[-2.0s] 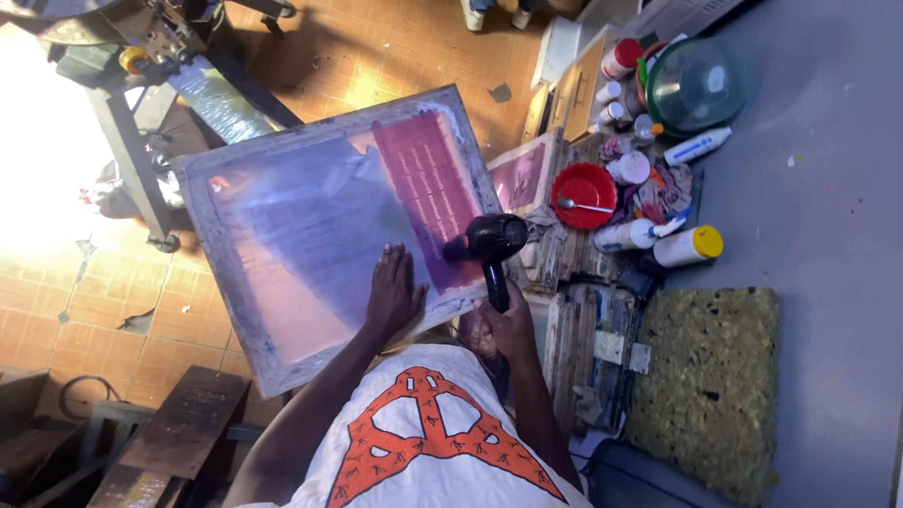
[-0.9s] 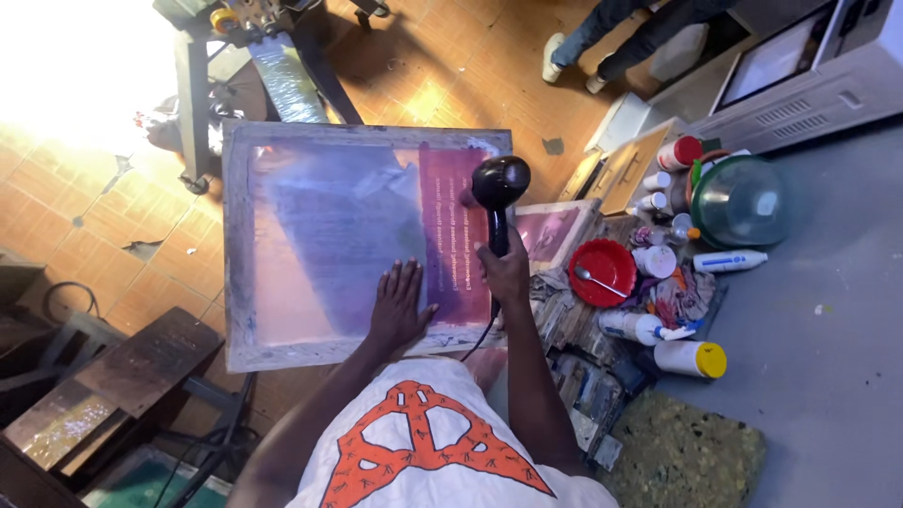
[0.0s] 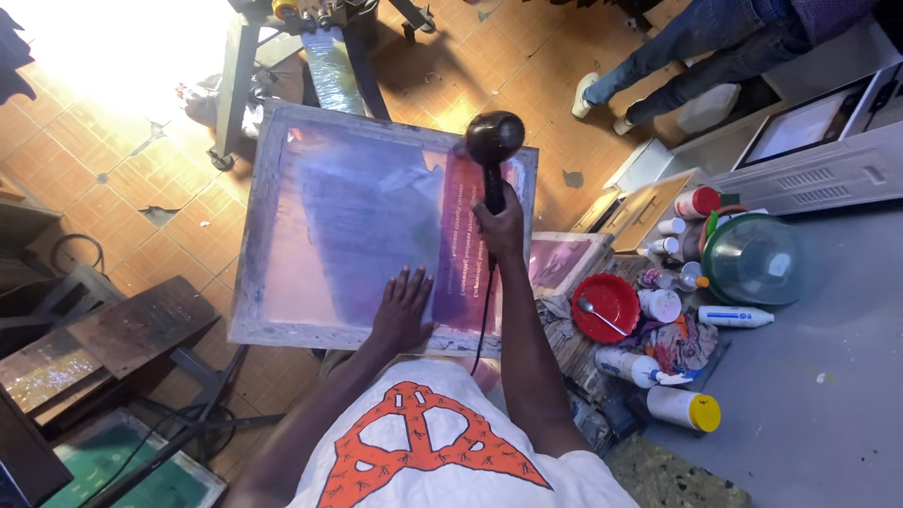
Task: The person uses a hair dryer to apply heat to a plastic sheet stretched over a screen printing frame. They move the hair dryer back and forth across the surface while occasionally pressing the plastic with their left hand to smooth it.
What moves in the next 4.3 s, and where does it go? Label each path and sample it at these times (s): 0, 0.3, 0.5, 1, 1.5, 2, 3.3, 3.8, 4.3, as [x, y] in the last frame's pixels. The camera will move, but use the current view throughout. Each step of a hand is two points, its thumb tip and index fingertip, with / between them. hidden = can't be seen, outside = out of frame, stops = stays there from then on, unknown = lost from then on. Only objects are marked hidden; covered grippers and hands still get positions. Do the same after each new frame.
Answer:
black hair dryer: [492, 145] [477, 194] [487, 244] [522, 272] [451, 248] [389, 232] [292, 185] [299, 219] [296, 238]
left hand: [437, 327]/[432, 279] [437, 326]/[432, 281] [442, 323]/[432, 282] [458, 329]/[459, 290] [405, 309]/[401, 282] [345, 287]/[323, 256] [299, 296]/[286, 262] [289, 308]/[252, 258] [265, 283]/[264, 270]
right hand: [472, 201]/[482, 188] [467, 250]/[476, 241] [473, 297]/[483, 291] [499, 324]/[508, 323] [435, 305]/[446, 298] [375, 292]/[388, 274] [283, 249]/[299, 224] [289, 282]/[305, 258] [287, 301]/[301, 276]

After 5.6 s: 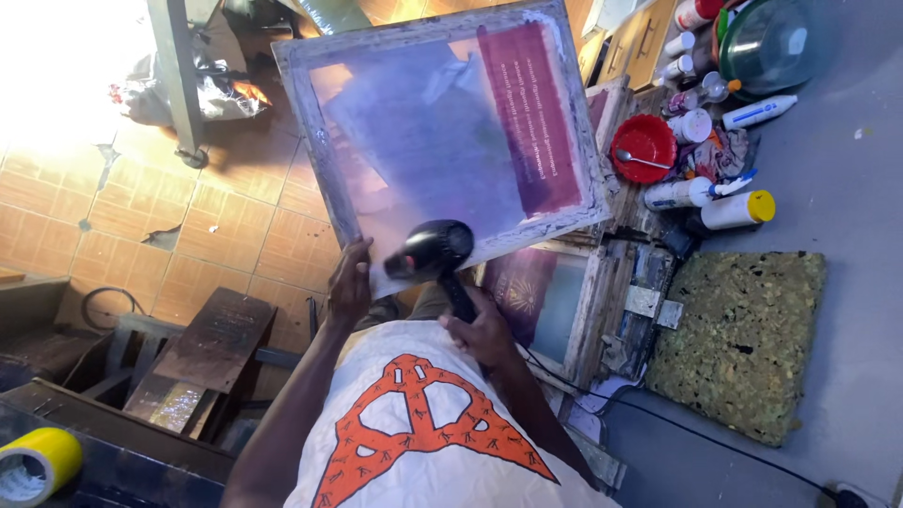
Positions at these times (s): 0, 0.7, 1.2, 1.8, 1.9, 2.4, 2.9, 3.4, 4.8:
black hair dryer: [439, 255] [475, 267] [528, 255] [557, 246] [563, 244] [586, 221] [581, 173] [628, 211] [645, 148]
left hand: [360, 264]/[372, 243] [410, 275]/[408, 260] [446, 270]/[438, 245] [472, 283]/[461, 247] [473, 282]/[464, 246] [496, 263]/[486, 231] [517, 252]/[508, 222] [527, 230]/[519, 198] [551, 221]/[526, 190]
right hand: [441, 316]/[446, 302] [463, 324]/[468, 321] [506, 310]/[513, 301] [534, 295]/[551, 277] [540, 294]/[552, 279] [563, 272]/[571, 263] [559, 222]/[572, 212] [612, 260]/[615, 248] [626, 205]/[630, 200]

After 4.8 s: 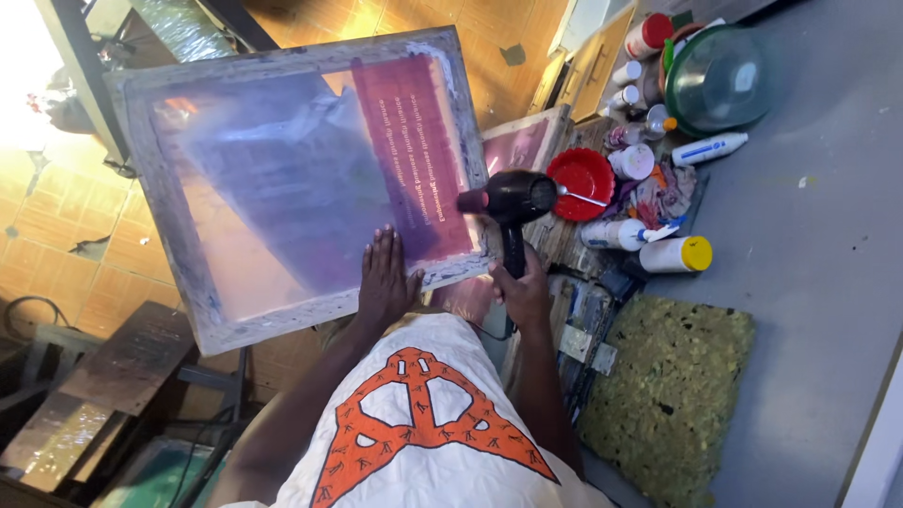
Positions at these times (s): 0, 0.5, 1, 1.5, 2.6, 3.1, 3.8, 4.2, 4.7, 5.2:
black hair dryer: [514, 203] [501, 146] [492, 116] [496, 71] [530, 207] [512, 210] [475, 32] [428, 25] [387, 46] [296, 84]
left hand: [426, 273]/[399, 237] [428, 270]/[401, 235] [423, 263]/[398, 229] [423, 239]/[395, 205] [457, 255]/[437, 216] [458, 260]/[437, 221] [397, 243]/[362, 210] [344, 241]/[302, 217] [333, 244]/[295, 209] [292, 234]/[252, 206]
right hand: [492, 264]/[498, 259] [483, 211]/[491, 194] [476, 182]/[483, 170] [478, 143]/[487, 132] [514, 266]/[521, 265] [499, 270]/[506, 268] [465, 113]/[476, 97] [422, 102]/[433, 91] [379, 123]/[391, 115] [304, 163]/[320, 154]

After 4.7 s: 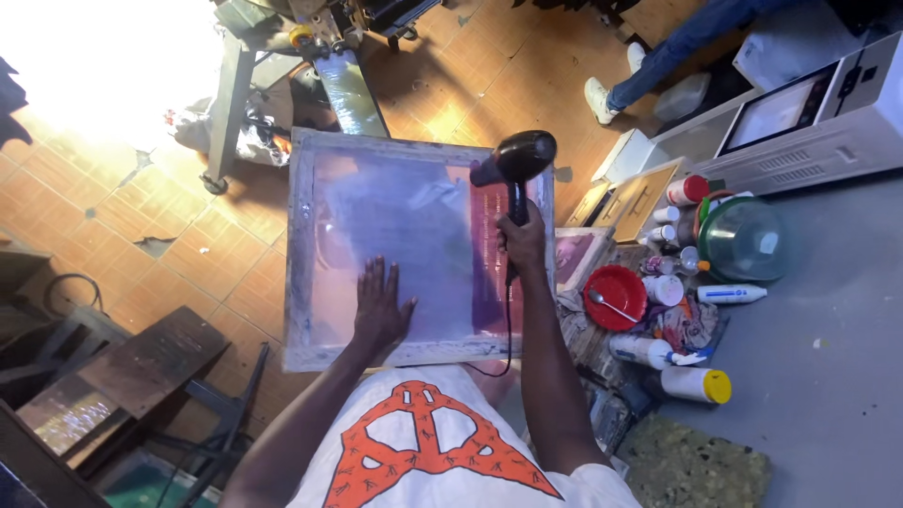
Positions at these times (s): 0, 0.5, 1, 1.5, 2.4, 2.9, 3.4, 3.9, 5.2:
black hair dryer: [519, 164] [451, 175] [414, 195] [360, 212] [322, 230] [327, 236] [331, 247] [323, 294] [353, 308]
left hand: [419, 299]/[396, 263] [387, 282]/[362, 251] [386, 299]/[364, 265] [333, 300]/[304, 270] [279, 295]/[272, 272] [266, 291]/[251, 264] [275, 294]/[259, 267] [264, 293]/[257, 270] [285, 295]/[298, 284]
right hand: [495, 215]/[505, 211] [436, 232]/[448, 228] [404, 255]/[414, 242] [353, 275]/[364, 256] [313, 297]/[327, 274] [315, 302]/[330, 278] [317, 310]/[331, 286] [311, 360]/[323, 334] [333, 368]/[357, 344]

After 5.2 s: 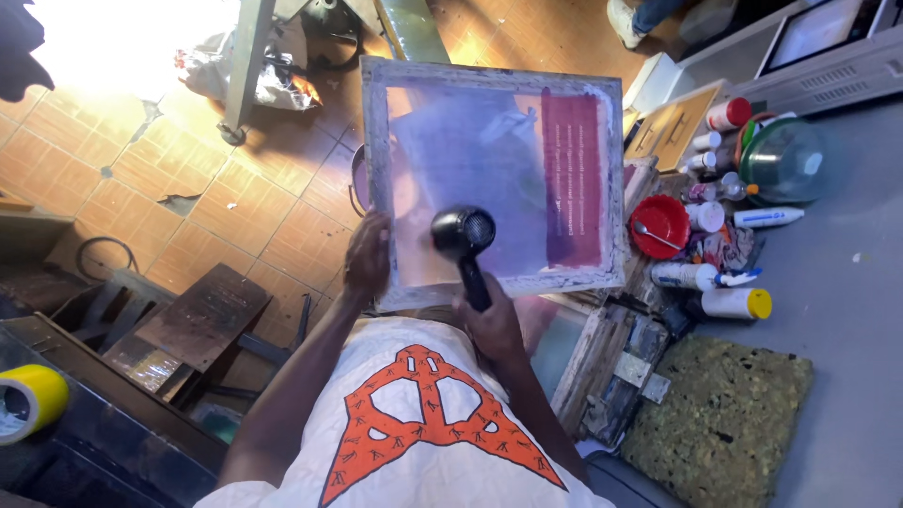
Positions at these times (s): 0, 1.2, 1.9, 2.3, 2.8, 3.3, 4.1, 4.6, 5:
black hair dryer: [463, 240] [540, 216] [540, 213] [585, 195] [590, 170] [598, 121] [552, 59] [517, 59] [493, 72]
left hand: [385, 233]/[393, 222] [441, 261]/[437, 261] [465, 234]/[444, 201] [497, 261]/[473, 214] [499, 242]/[465, 203] [488, 232]/[450, 195] [472, 230]/[434, 199] [472, 223]/[434, 194] [471, 205]/[434, 176]
right hand: [453, 299]/[466, 276] [510, 268]/[520, 262] [513, 269]/[523, 263] [556, 249]/[562, 244] [564, 224]/[572, 224] [572, 177]/[580, 173] [534, 125]/[543, 119] [505, 127]/[513, 118] [485, 143]/[492, 133]

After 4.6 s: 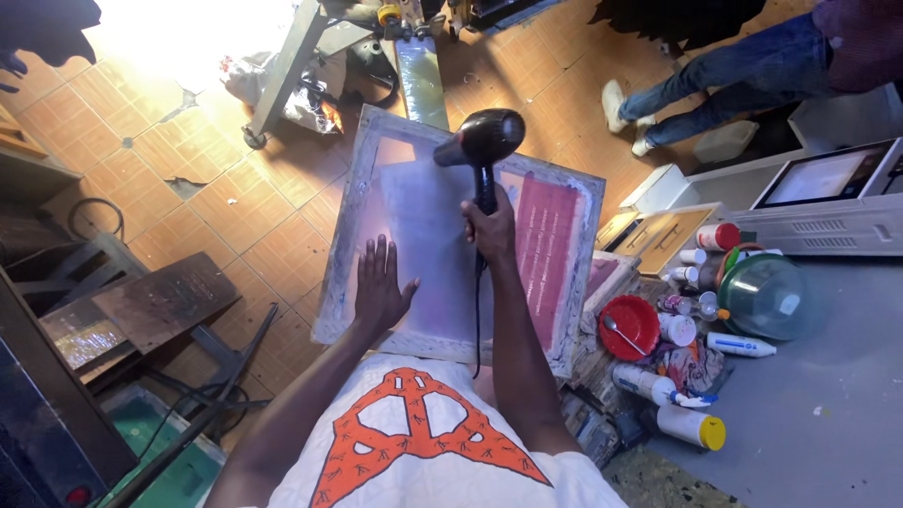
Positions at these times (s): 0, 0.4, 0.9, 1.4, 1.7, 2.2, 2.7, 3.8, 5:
black hair dryer: [485, 145] [461, 151] [434, 122] [421, 134] [419, 138] [403, 182] [401, 164] [384, 248] [370, 282]
left hand: [422, 281]/[393, 245] [424, 263]/[397, 228] [421, 254]/[398, 218] [394, 236]/[364, 202] [383, 237]/[353, 205] [362, 242]/[329, 206] [353, 258]/[355, 243] [322, 262]/[334, 247] [312, 259]/[322, 260]
right hand: [463, 201]/[474, 195] [440, 211]/[450, 204] [415, 181]/[424, 172] [404, 195]/[415, 181] [401, 198]/[411, 188] [389, 244]/[399, 232] [376, 225]/[389, 210] [358, 307]/[371, 294] [346, 348]/[358, 329]

